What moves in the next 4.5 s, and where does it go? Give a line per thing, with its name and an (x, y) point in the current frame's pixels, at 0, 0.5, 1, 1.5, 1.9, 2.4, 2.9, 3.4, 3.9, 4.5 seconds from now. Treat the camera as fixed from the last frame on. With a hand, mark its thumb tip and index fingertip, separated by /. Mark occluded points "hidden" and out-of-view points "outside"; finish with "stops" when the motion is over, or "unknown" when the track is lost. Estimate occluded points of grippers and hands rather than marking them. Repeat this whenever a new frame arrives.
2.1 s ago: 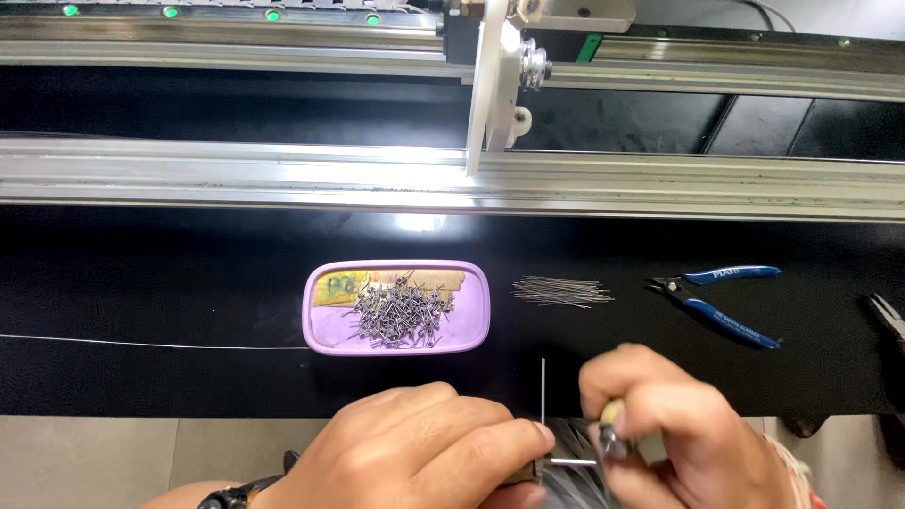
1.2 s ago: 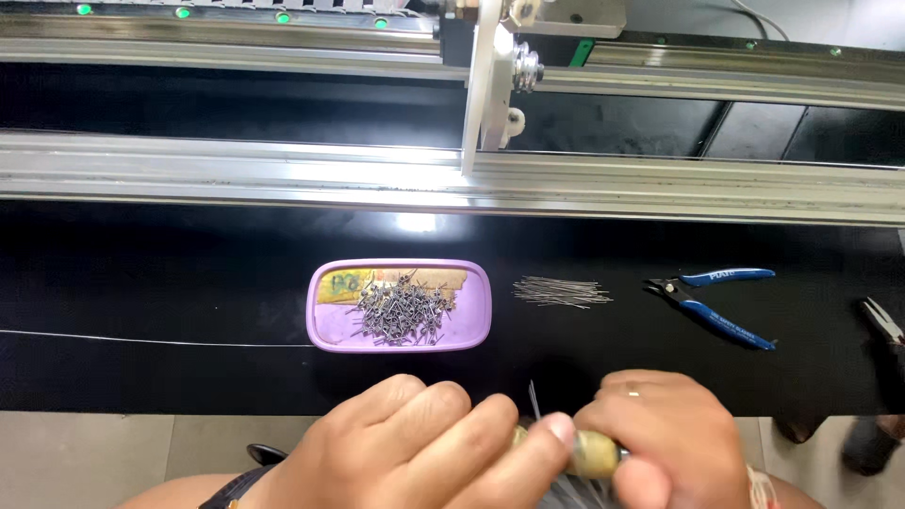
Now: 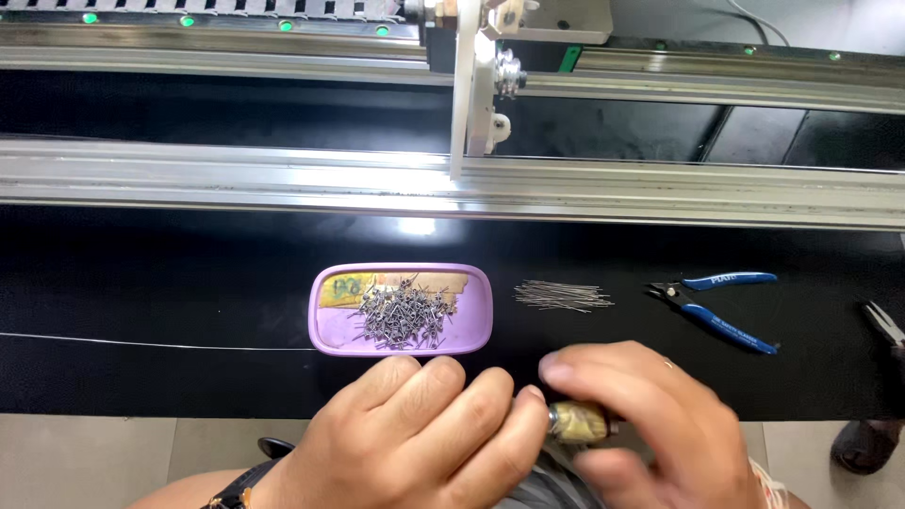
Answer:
wooden-handled tool with thin metal rod: (502, 406) (499, 403) (371, 347) (455, 418) (512, 459) (531, 491) (516, 467) (496, 461) hidden hidden
short wooden winding tool with metal ends: (577, 421) (579, 401) (624, 315) (676, 328) (690, 374) (643, 383) (623, 468) (576, 459) (562, 443) (575, 431)
short metal wire: hidden hidden hidden hidden (580, 418) (567, 426) (540, 412) (542, 421) (529, 391) hidden
left hand: (529, 413)/(526, 400) (487, 409)/(491, 388) (371, 360)/(435, 313) (484, 434)/(486, 353) (542, 496)/(551, 397) (548, 495)/(561, 464) (538, 482)/(535, 432) (524, 487)/(530, 436) (517, 429)/(521, 412) (513, 426)/(519, 404)
right hand: (641, 483)/(549, 417) (583, 427)/(570, 358) (588, 312)/(588, 281) (614, 294)/(611, 294) (617, 360)/(606, 359) (595, 394)/(579, 383) (617, 465)/(605, 410) (570, 485)/(580, 475) (595, 476)/(584, 444) (576, 458)/(576, 455)

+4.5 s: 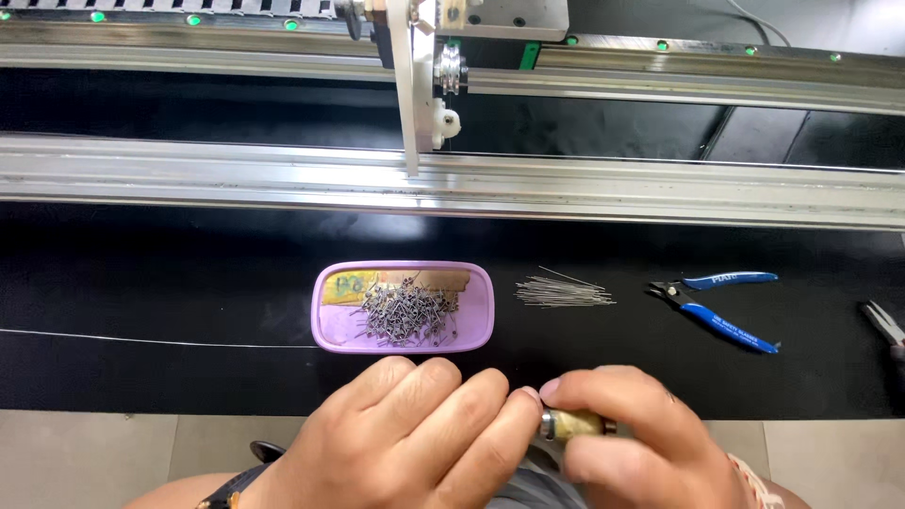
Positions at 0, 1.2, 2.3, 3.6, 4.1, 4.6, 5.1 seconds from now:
wooden-handled tool with thin metal rod: hidden (388, 349) (520, 465) (508, 470) hidden hidden hidden
short wooden winding tool with metal ends: (574, 424) (618, 321) (659, 372) (572, 469) (554, 443) (556, 425) (561, 417)
short metal wire: hidden hidden (563, 422) hidden (521, 386) (522, 391) (523, 396)
left hand: (513, 417)/(519, 395) (396, 362)/(435, 332) (543, 494)/(558, 417) (530, 487)/(533, 433) (512, 417)/(514, 411) (516, 417)/(511, 401) (515, 402)/(516, 396)
right hand: (576, 451)/(576, 448) (584, 315)/(584, 278) (609, 381)/(566, 394) (566, 499)/(579, 485) (580, 491)/(561, 462) (572, 492)/(548, 391) (564, 465)/(562, 388)

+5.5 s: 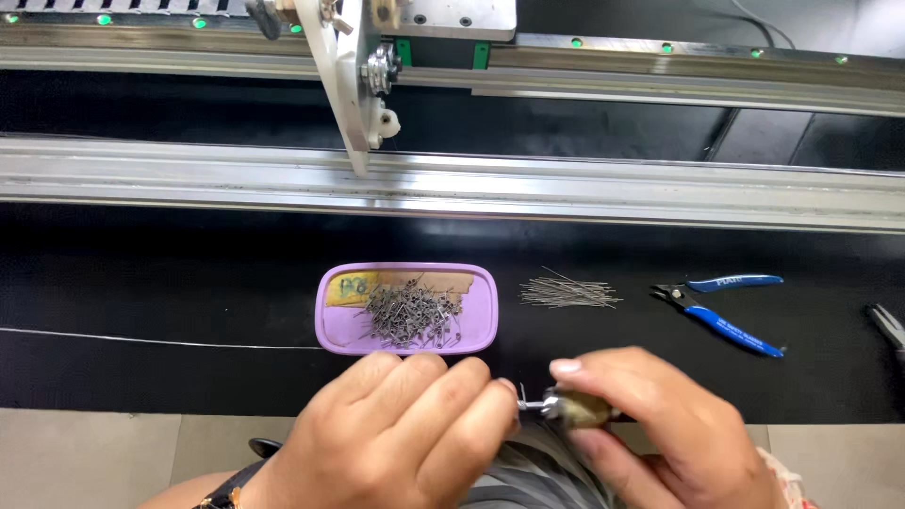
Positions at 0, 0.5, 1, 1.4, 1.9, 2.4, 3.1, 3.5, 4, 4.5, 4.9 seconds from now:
wooden-handled tool with thin metal rod: (506, 409) (370, 342) (462, 417) (526, 478) (546, 504) (536, 483) (528, 479) hidden hidden hidden (508, 408)
short wooden winding tool with metal ends: (580, 407) (618, 314) (676, 341) (673, 357) (656, 420) (640, 481) (592, 477) (568, 449) (576, 432) (571, 426) (591, 409)
short metal wire: hidden hidden (562, 316) (577, 442) (582, 448) (552, 421) (561, 421) (534, 394) (531, 396) (528, 398) (525, 400)
left hand: (501, 414)/(498, 392) (362, 347)/(429, 311) (491, 439)/(497, 363) outside/(568, 439) (546, 507)/(568, 485) (553, 490)/(549, 445) (544, 494)/(538, 443) (519, 431)/(528, 414) (519, 420)/(521, 399) (518, 421)/(523, 399) (503, 410)/(502, 391)
right hand: (583, 442)/(564, 368) (587, 313)/(588, 284) (610, 304)/(603, 296) (615, 374)/(586, 385) (620, 383)/(585, 403) (628, 494)/(613, 464) (579, 494)/(587, 436) (625, 478)/(576, 461) (597, 479)/(569, 474) (591, 435)/(586, 455) (593, 436)/(576, 365)

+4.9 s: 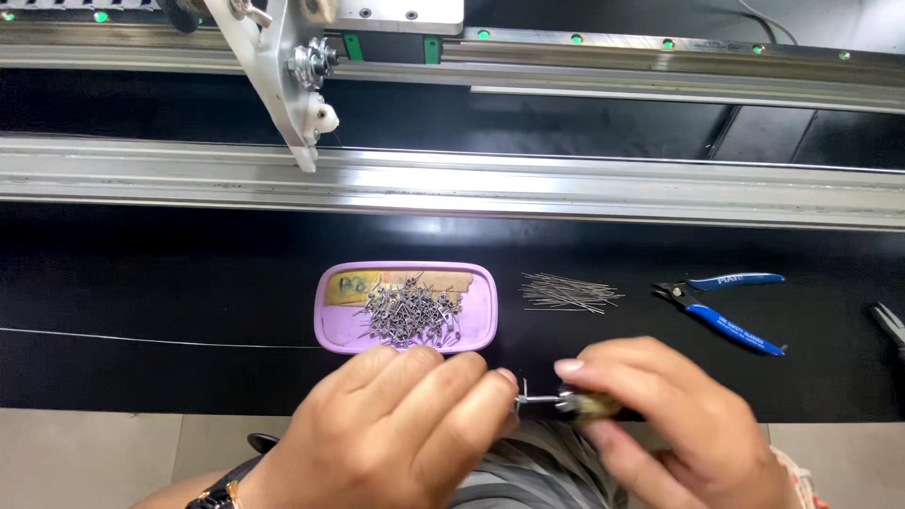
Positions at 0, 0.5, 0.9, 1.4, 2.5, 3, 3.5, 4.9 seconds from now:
wooden-handled tool with thin metal rod: (506, 403) (374, 340) (456, 420) (528, 482) (507, 467) hidden hidden (376, 344)
short wooden winding tool with metal ends: (590, 404) (627, 317) (675, 336) (666, 359) (581, 463) (558, 450) (557, 430) (618, 317)
short metal wire: hidden hidden hidden (571, 441) (544, 416) (521, 401) hidden hidden
left hand: (502, 405)/(501, 386) (359, 344)/(440, 303) (482, 439)/(492, 361) outside/(569, 441) (526, 491)/(528, 433) (517, 435)/(523, 423) (513, 420)/(516, 407) (371, 359)/(430, 319)
right hand: (591, 431)/(575, 361) (598, 308)/(593, 296) (621, 300)/(609, 297) (616, 376)/(577, 390) (594, 476)/(585, 470) (577, 473)/(577, 435) (562, 480)/(553, 415) (596, 320)/(593, 290)

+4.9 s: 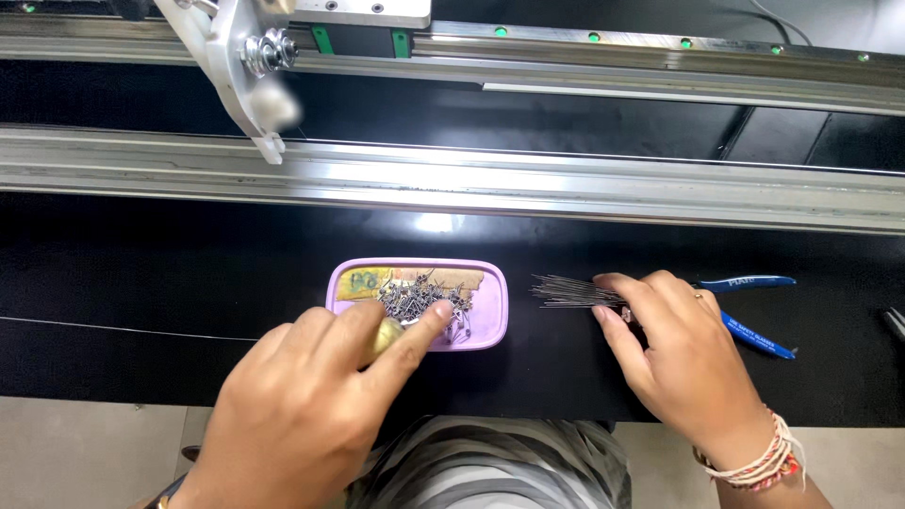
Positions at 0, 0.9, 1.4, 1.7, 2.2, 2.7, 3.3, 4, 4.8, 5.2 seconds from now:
wooden-handled tool with thin metal rod: (385, 334) (524, 466) (538, 482) (533, 470) (513, 465) hidden hidden (519, 411) (439, 388) (499, 443)
short wooden winding tool with metal ends: (626, 314) (681, 373) (630, 435) (633, 471) (587, 463) (569, 441) (571, 415) (583, 406) (655, 326) (649, 352)
short metal wire: hidden (579, 436) (564, 424) (550, 409) (541, 401) (533, 395) (545, 436) (533, 401) hidden hidden
left hand: (380, 349)/(439, 311) (544, 504)/(563, 419) (550, 497)/(560, 453) (549, 488)/(548, 437) (540, 494)/(542, 430) (519, 422)/(526, 410) (531, 411)/(529, 391) (508, 410)/(512, 387) (458, 393)/(463, 328) (529, 473)/(538, 379)
right hand: (604, 317)/(602, 287) (631, 382)/(593, 389) (628, 441)/(637, 424) (605, 498)/(601, 430) (574, 493)/(588, 428) (600, 498)/(560, 468) (603, 449)/(581, 449) (593, 434)/(570, 370) (616, 299)/(607, 294) (634, 349)/(623, 341)

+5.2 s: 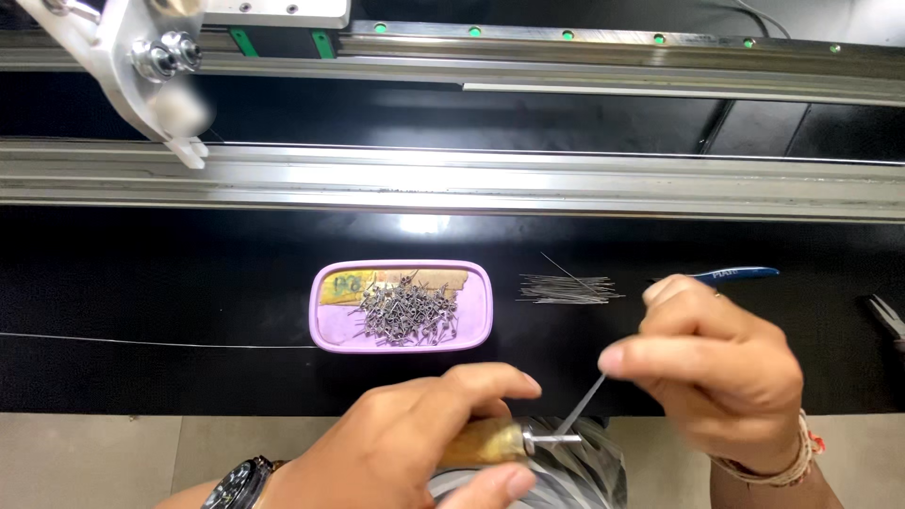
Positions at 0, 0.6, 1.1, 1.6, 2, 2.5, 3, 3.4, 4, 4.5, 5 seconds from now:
wooden-handled tool with thin metal rod: (488, 443) (527, 478) (513, 461) (502, 457) hidden hidden hidden hidden (365, 343) (479, 444) (530, 502)
short wooden winding tool with metal ends: (635, 346) (623, 400) (621, 453) (573, 451) (555, 422) (573, 435) (567, 428) (567, 410) (627, 315) (693, 352) (646, 393)
short metal wire: (581, 406) (555, 417) (532, 403) (528, 456) (520, 383) (523, 391) (525, 398) (527, 404) hidden hidden hidden
short metal wire: hidden hidden hidden hidden hidden hidden hidden hidden hidden (585, 381) (574, 446)
left hand: (518, 471)/(526, 377) (545, 492)/(547, 450) (531, 477)/(526, 426) (528, 484)/(524, 424) (505, 428)/(509, 412) (522, 420)/(515, 405) (513, 410)/(513, 397) (515, 417)/(502, 404) (348, 341)/(427, 301) (508, 474)/(515, 376) outside/(562, 473)
right hand: (620, 344)/(608, 337) (593, 409)/(588, 391) (618, 483)/(593, 408) (560, 497)/(580, 487) (572, 483)/(556, 399) (584, 499)/(541, 379) (589, 488)/(550, 386) (600, 448)/(552, 387) (599, 307)/(598, 297) (622, 328)/(629, 331) (588, 385)/(584, 411)

